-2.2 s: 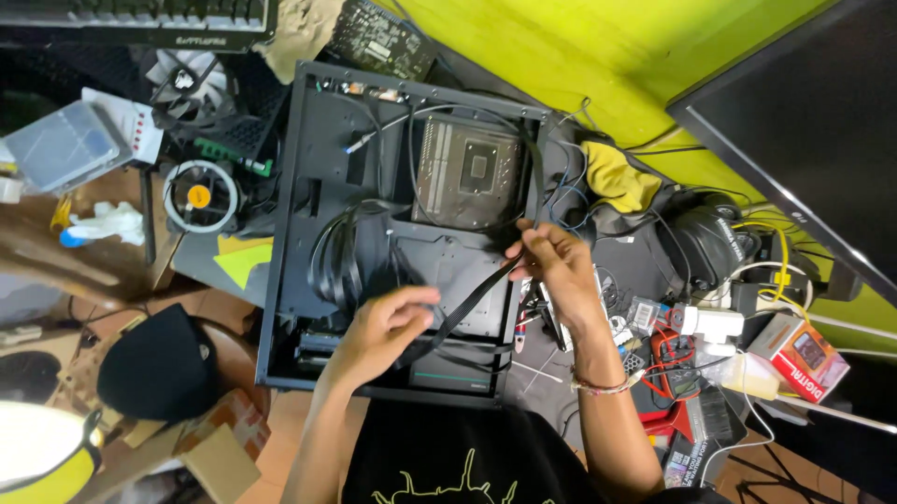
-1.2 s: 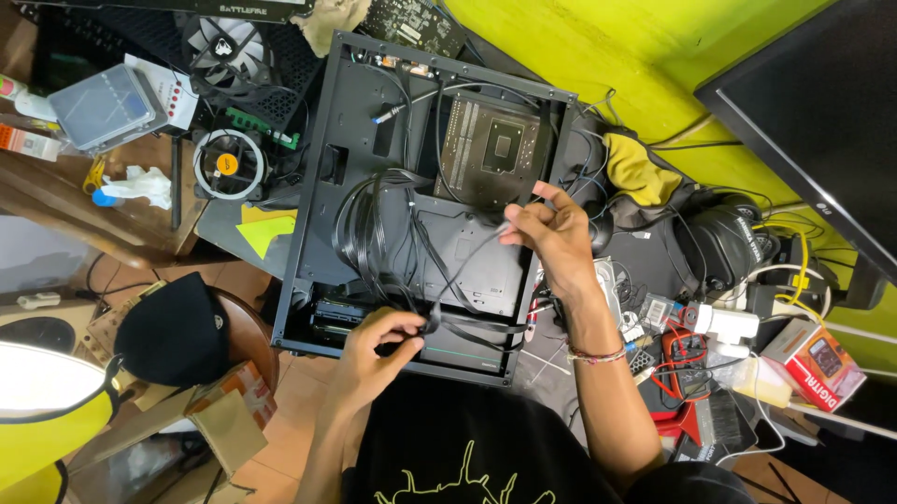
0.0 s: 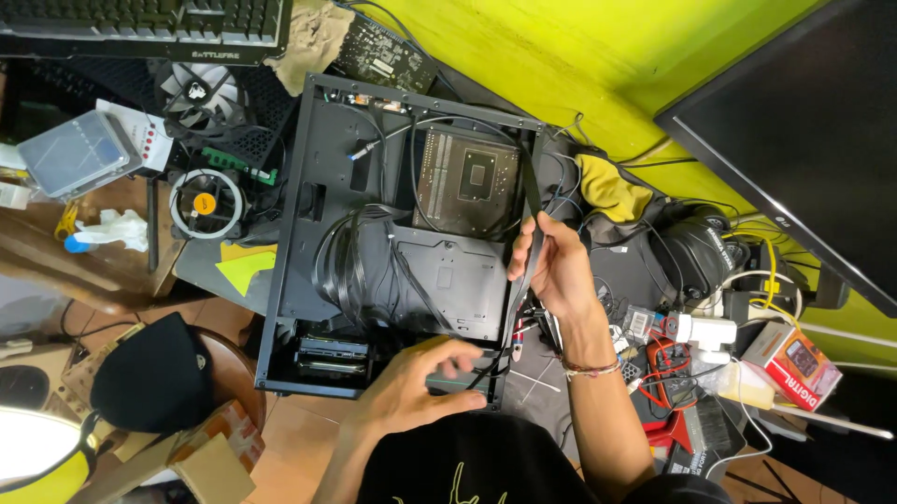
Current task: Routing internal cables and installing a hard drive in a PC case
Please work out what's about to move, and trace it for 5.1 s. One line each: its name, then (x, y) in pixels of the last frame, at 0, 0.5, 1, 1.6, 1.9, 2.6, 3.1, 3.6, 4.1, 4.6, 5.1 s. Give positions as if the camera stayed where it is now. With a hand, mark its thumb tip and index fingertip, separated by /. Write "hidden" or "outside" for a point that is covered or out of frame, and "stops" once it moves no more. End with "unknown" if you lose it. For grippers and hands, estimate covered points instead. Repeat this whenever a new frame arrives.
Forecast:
long flat black power cable: (524, 280) (526, 253) (522, 232) (522, 220) (518, 224) (542, 237) (538, 212) (527, 204) (538, 204) (553, 201) (556, 210)
left hand: (477, 401)/(478, 365) (530, 341)/(535, 329) (506, 280)/(510, 272) (509, 241)/(503, 233) (504, 243)/(502, 240) (539, 284)/(541, 288) (535, 254)/(539, 260) (533, 228)/(538, 238) (504, 139)/(513, 119) (512, 128)/(513, 113) (508, 127)/(511, 116)
right hand: (540, 217)/(526, 233) (556, 157)/(519, 165) (531, 149)/(528, 156) (515, 125)/(504, 132) (517, 139)/(511, 139) (536, 143)/(529, 173) (529, 114)/(519, 144) (524, 124)/(516, 157) (519, 128)/(521, 147) (532, 126)/(533, 148) (530, 131)/(535, 105)

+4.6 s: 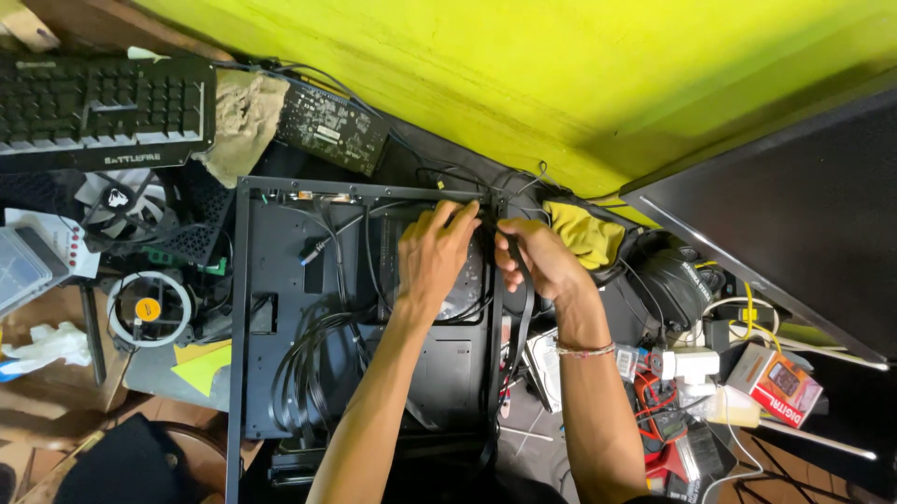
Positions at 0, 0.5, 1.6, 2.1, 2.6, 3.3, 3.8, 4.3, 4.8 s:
long flat black power cable: (527, 301) (532, 313) (532, 306) (519, 307) (524, 305) (522, 305) (525, 310) (521, 316) (509, 308)
left hand: (475, 221)/(475, 207) (472, 218)/(473, 208) (469, 217)/(469, 211) (467, 227)/(459, 213) (463, 227)/(457, 209) (457, 226)/(454, 217) (462, 229)/(455, 207) (464, 228)/(456, 214) (469, 239)/(456, 214)
right hand: (497, 222)/(500, 246) (495, 235)/(498, 201) (482, 229)/(481, 213) (477, 220)/(477, 217) (479, 211)/(470, 213) (487, 226)/(474, 211) (487, 225)/(476, 214) (480, 219)/(476, 213) (463, 234)/(478, 224)

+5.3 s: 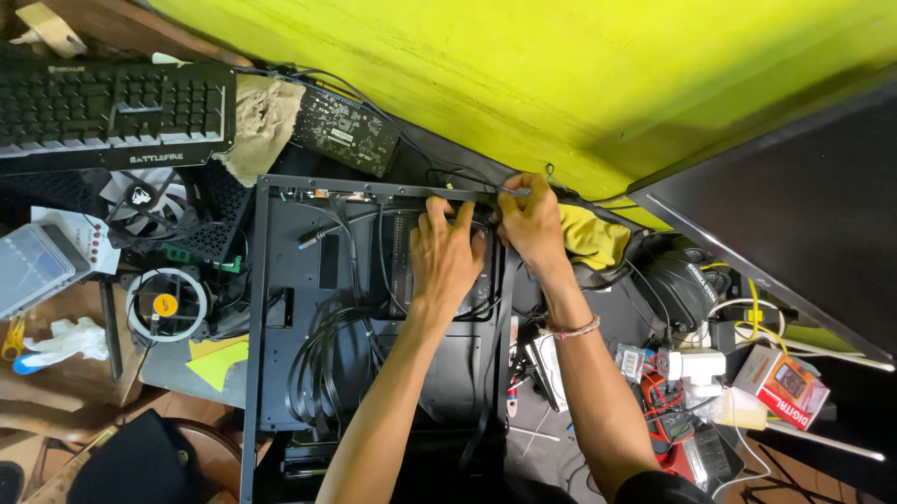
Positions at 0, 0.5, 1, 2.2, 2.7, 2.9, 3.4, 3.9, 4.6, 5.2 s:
long flat black power cable: (506, 301) (503, 309) (493, 327) (507, 314) (486, 306) (473, 310) (469, 315) (464, 343) (489, 382) (484, 401)
left hand: (475, 239)/(468, 211) (509, 269)/(496, 264) (497, 264)/(508, 272) (514, 272)/(520, 267) (484, 266)/(491, 264) (478, 243)/(480, 242) (504, 234)/(489, 221) (434, 414)/(437, 394) (468, 445)/(476, 429) (442, 488)/(448, 477)
right hand: (506, 197)/(506, 185) (497, 202)/(508, 196) (496, 204)/(499, 218) (490, 218)/(489, 204) (482, 215)/(490, 211) (523, 207)/(511, 205) (480, 272)/(473, 276) (489, 268)/(495, 267) (486, 320)/(495, 298) (480, 399)/(488, 376)

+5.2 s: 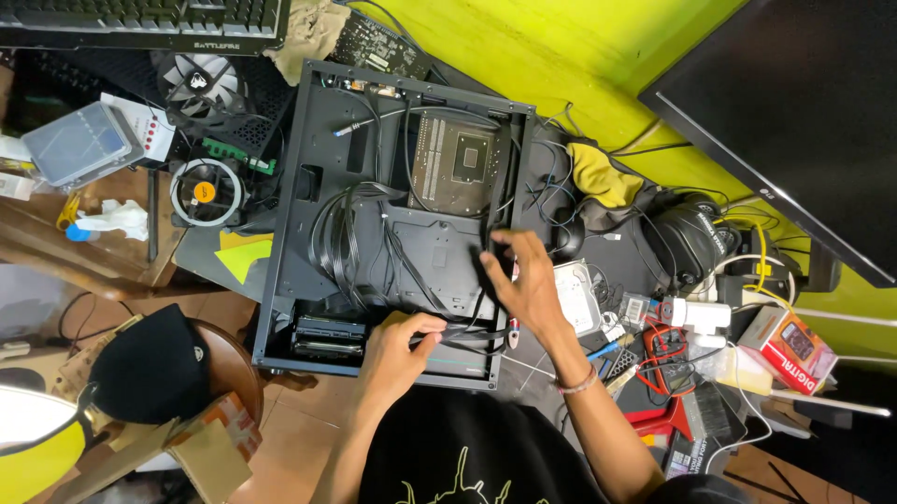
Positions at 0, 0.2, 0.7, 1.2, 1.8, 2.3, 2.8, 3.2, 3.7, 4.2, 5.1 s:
long flat black power cable: (486, 259) (487, 267) (471, 259) (475, 272) (478, 266) (475, 265) (486, 265) (484, 268) (489, 276) (492, 270) (512, 259)
black ribbon cable with drive connectors: (474, 340) (474, 340) (457, 340) (453, 337) (453, 334) (450, 331) (448, 336) (445, 338) (442, 342) (449, 335) (442, 331)
left hand: (439, 338)/(446, 328) (436, 339)/(444, 326) (409, 344)/(419, 332) (390, 352)/(411, 336) (417, 338)/(424, 320) (421, 334)/(428, 329) (430, 324)/(434, 329) (424, 329)/(421, 336) (407, 332)/(416, 328) (442, 321)/(428, 332) (402, 336)/(414, 306)
right hand: (482, 256)/(492, 236) (493, 286)/(496, 270) (476, 355)/(475, 349) (477, 360)/(473, 351) (473, 346)/(472, 343) (466, 350)/(451, 324) (463, 351)/(461, 336) (464, 345)/(455, 338) (468, 352)/(464, 344) (467, 350)/(468, 344) (482, 331)/(483, 357)

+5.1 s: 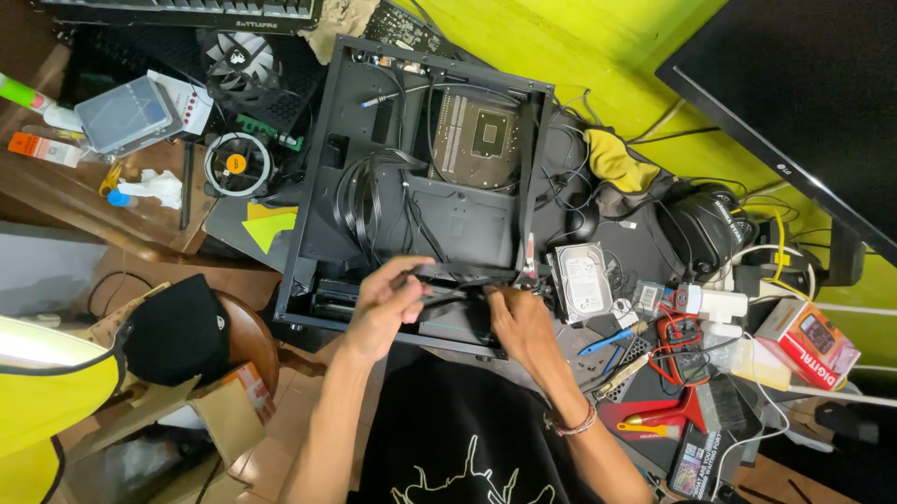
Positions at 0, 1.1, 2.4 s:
black ribbon cable with drive connectors: (455, 294) (461, 338) (504, 257)
left hand: (418, 285)/(430, 260) (512, 283)/(499, 302) (475, 242)/(474, 254)
right hand: (494, 293)/(495, 320) (466, 307)/(458, 324) (512, 273)/(505, 285)

